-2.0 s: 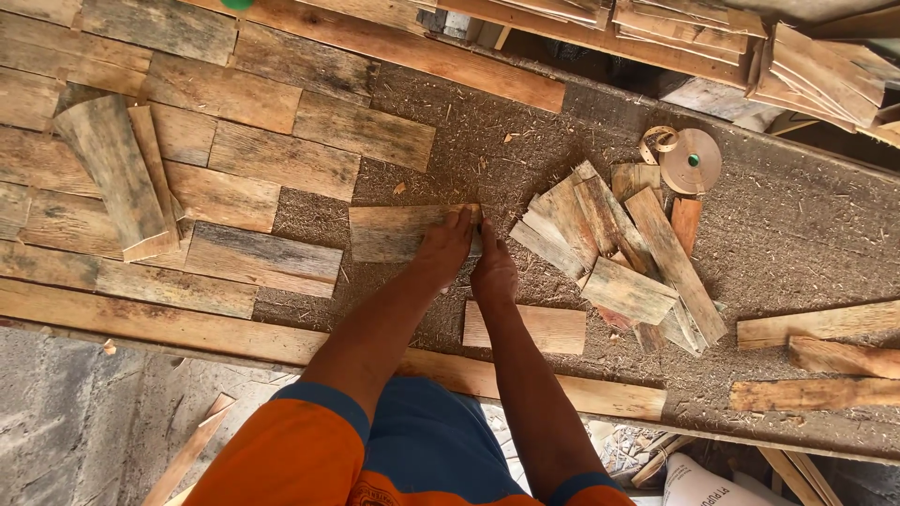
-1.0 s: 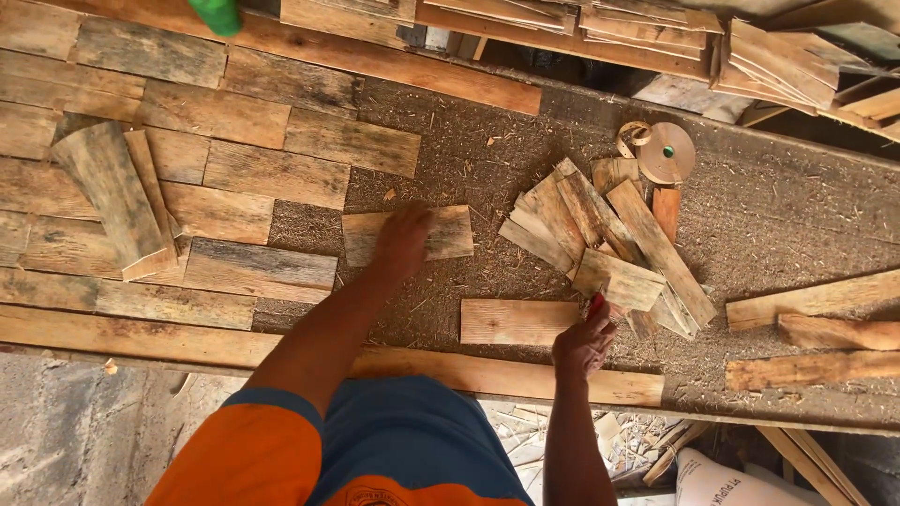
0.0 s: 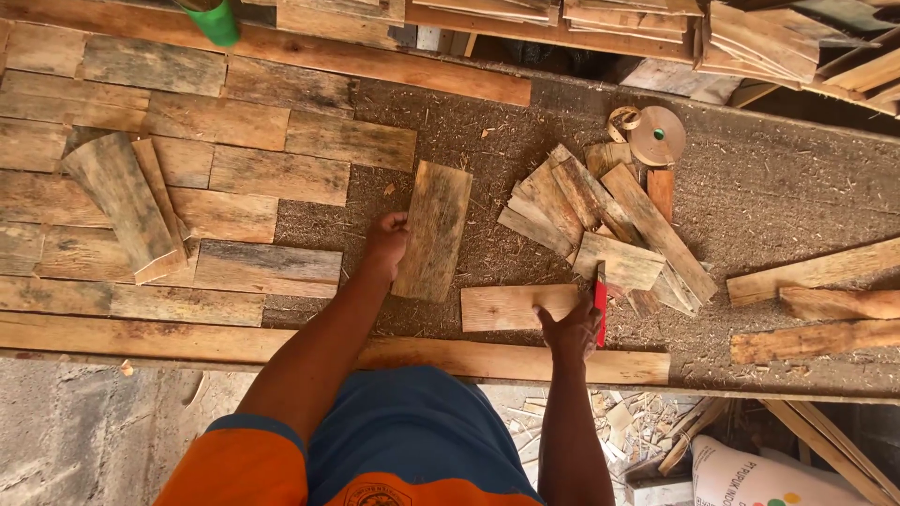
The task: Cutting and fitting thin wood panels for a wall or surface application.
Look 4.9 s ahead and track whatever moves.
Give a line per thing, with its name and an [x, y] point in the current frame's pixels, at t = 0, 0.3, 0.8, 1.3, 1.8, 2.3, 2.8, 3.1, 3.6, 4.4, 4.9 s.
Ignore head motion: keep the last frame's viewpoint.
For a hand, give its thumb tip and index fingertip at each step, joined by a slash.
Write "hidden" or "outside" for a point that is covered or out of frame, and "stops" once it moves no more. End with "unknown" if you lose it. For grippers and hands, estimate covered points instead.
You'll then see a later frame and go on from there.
grey-stained wood panel: [433, 231] [435, 243] [472, 248] [462, 264] [432, 251] [460, 258] [458, 260] [455, 264] [438, 257] [482, 239] [467, 230]
light tan wood panel: [519, 306] [521, 301] [488, 294] [469, 281] [424, 261] [452, 266] [451, 271] [448, 273] [437, 268] [451, 247] [443, 238]
left hand: [408, 229]/[412, 217] [413, 247]/[419, 233] [458, 265]/[466, 261] [454, 269]/[458, 261] [412, 247]/[384, 215] [414, 255]/[404, 229] [411, 256]/[401, 228] [408, 260]/[400, 250] [407, 257]/[400, 248] [427, 253]/[414, 235] [426, 253]/[426, 243]
right hand: [534, 308]/[589, 293] [571, 289]/[587, 281] [529, 229]/[554, 219] [495, 218]/[537, 198] [458, 272]/[469, 277] [503, 284]/[535, 263] [502, 285]/[507, 283] [500, 294]/[507, 295] [472, 274]/[476, 273] [470, 270]/[475, 268] [439, 288]/[462, 257]

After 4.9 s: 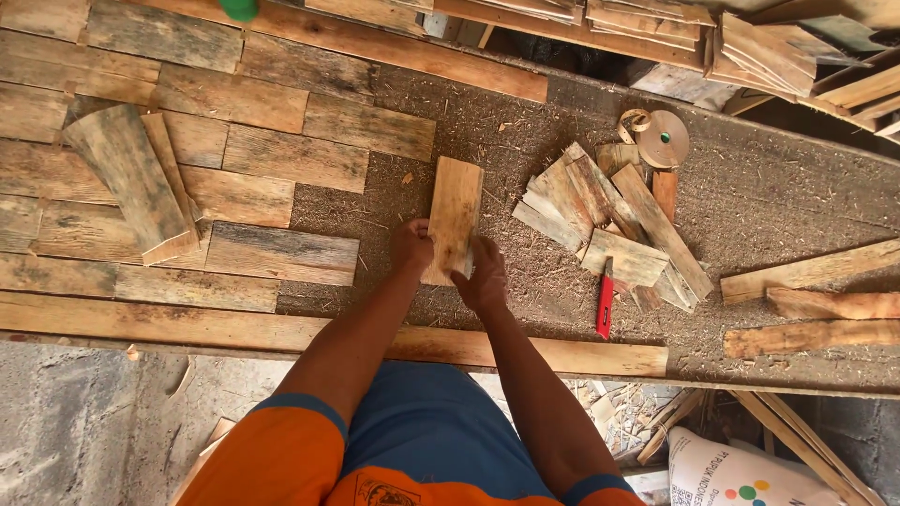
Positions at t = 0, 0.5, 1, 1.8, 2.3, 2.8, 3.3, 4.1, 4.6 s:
left hand: [433, 235]/[434, 226] [428, 239]/[423, 233] [422, 238]/[422, 234] [427, 239]/[423, 230] [425, 237]/[424, 232] [425, 235]/[422, 232] [428, 209]/[425, 190] [429, 203]/[437, 196] [429, 204]/[437, 198]
right hand: [449, 269]/[472, 240] [443, 284]/[465, 242] stops

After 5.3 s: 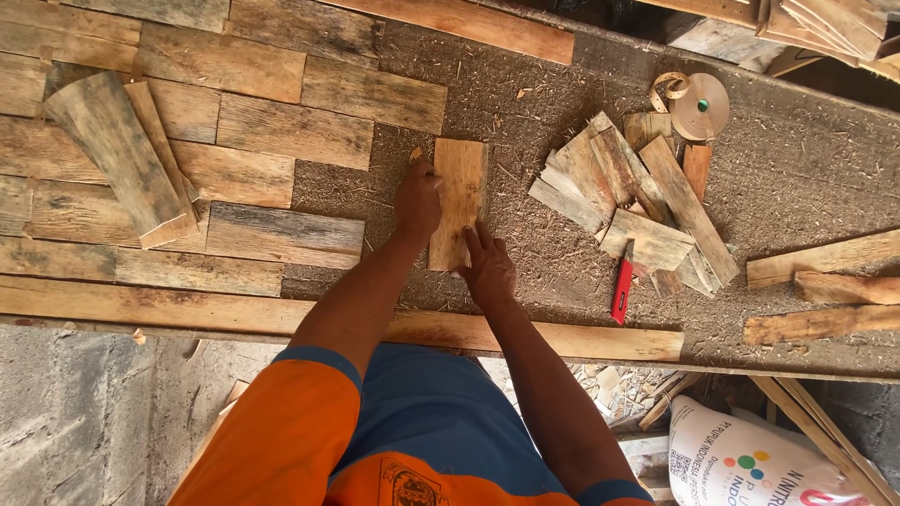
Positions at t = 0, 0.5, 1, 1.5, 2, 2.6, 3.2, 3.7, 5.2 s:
red utility knife: [623, 284] [623, 284] [623, 284] [623, 284] [623, 284] [623, 284] [623, 284] [623, 284] [512, 274]
left hand: [434, 190]/[440, 183] [434, 190]/[438, 188] [433, 192]/[436, 190] [430, 194]/[428, 201] [425, 195]/[427, 195] [432, 189]/[435, 186] [427, 194]/[433, 184] [446, 239]/[455, 180] [452, 246]/[461, 177]
right hand: [452, 278]/[467, 227] [453, 272]/[468, 223] [454, 273]/[468, 224] [483, 254]/[472, 218] [469, 268]/[469, 223] [478, 264]/[464, 225] [482, 264]/[464, 223] [472, 272]/[465, 226] [514, 277]/[508, 262]

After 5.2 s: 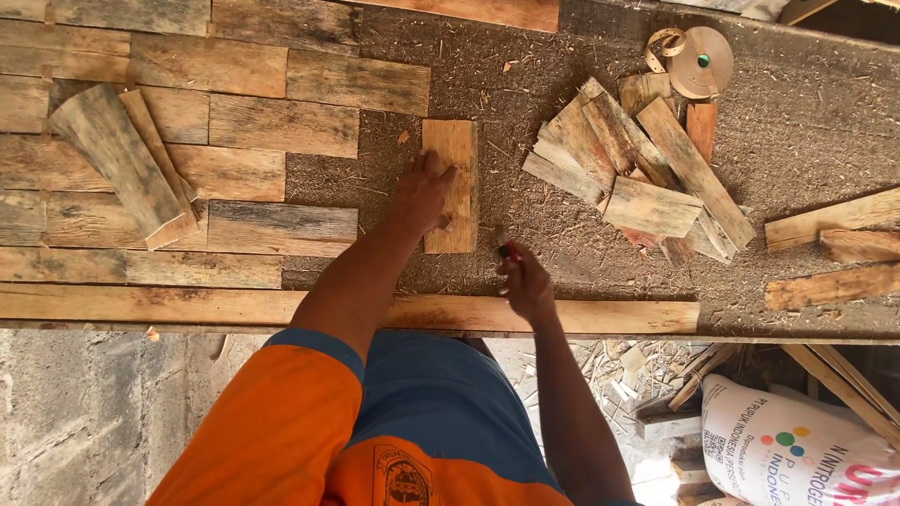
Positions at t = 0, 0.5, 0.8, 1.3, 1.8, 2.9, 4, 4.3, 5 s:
grey-stained wood panel: [475, 186] [473, 186] [472, 186] [471, 187] [472, 187] hidden hidden hidden [472, 157]
red utility knife: [509, 257] [484, 265] [477, 268] [471, 263] [486, 254] [463, 148] [462, 154] [463, 165] [465, 188]
right hand: [513, 260]/[507, 245] [486, 272]/[484, 255] [478, 274]/[477, 255] [471, 280]/[480, 257] [488, 263]/[492, 239] [461, 164]/[474, 143] [481, 179]/[469, 154] [480, 189]/[468, 164] [478, 217]/[473, 188]

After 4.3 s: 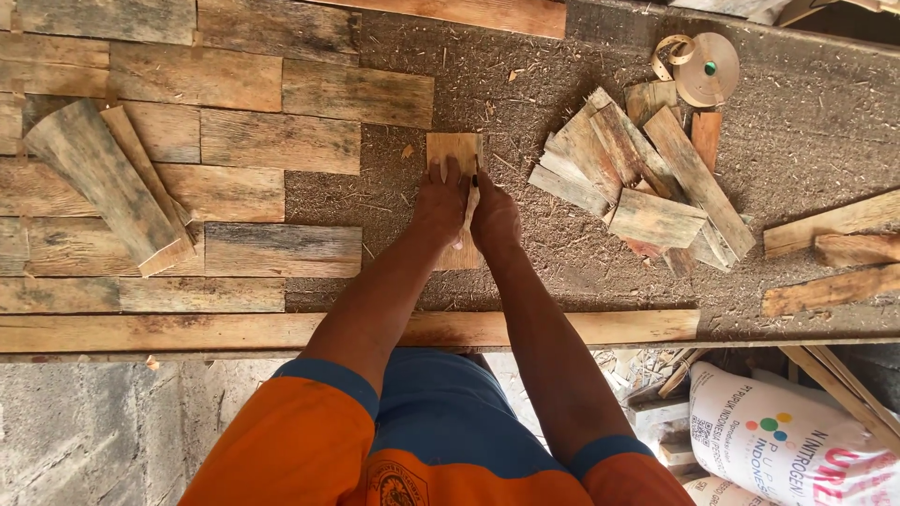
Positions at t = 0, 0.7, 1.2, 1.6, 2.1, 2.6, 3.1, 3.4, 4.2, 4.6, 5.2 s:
grey-stained wood panel: hidden [482, 167] [482, 177] [483, 191] [483, 199] [482, 200] [482, 200] [482, 200] [481, 200] [483, 157] hidden
red utility knife: [477, 180] [478, 203] [479, 217] [479, 232] [479, 248] [479, 265] [481, 278] [480, 283] [488, 295] [487, 187] [479, 163]
right hand: [490, 200]/[478, 174] [489, 229]/[483, 199] [493, 251]/[485, 211] [489, 263]/[484, 227] [487, 281]/[485, 241] [487, 295]/[486, 257] [488, 307]/[485, 273] [490, 316]/[485, 276] [502, 312]/[488, 279] [495, 204]/[488, 179] [484, 184]/[483, 156]

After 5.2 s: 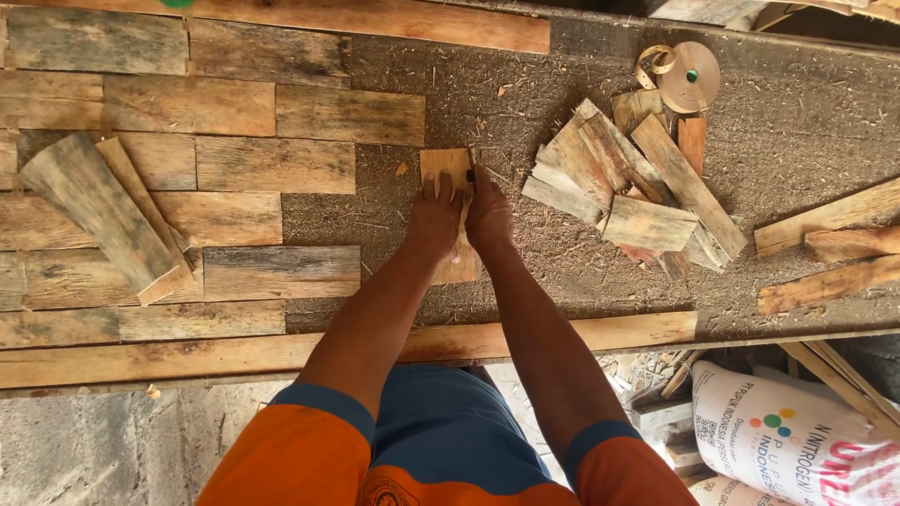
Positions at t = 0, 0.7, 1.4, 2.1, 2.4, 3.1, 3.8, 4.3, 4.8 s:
light tan wood panel: [449, 215] [449, 218] [447, 217] [444, 213] [448, 212] [446, 212] [443, 196] stops
red utility knife: [471, 176] [470, 178] [473, 245] [508, 289] [538, 256] stops
thin wood offcut strip: hidden hidden hidden [476, 213] [476, 213] [474, 208] [534, 115] outside hidden
left hand: [452, 262]/[459, 185] [453, 264]/[459, 183] [449, 263]/[458, 186] [443, 252]/[457, 183] [451, 244]/[453, 200] [438, 253]/[440, 221] [441, 234]/[428, 210] [442, 250]/[433, 214] [441, 241]/[428, 212]
right hand: [477, 196]/[475, 169] [481, 206]/[474, 168] [485, 273]/[475, 241] [509, 309]/[514, 294] [547, 271]/[557, 270] [470, 234]/[483, 231] [507, 139]/[510, 142] outside [476, 125]/[479, 140]

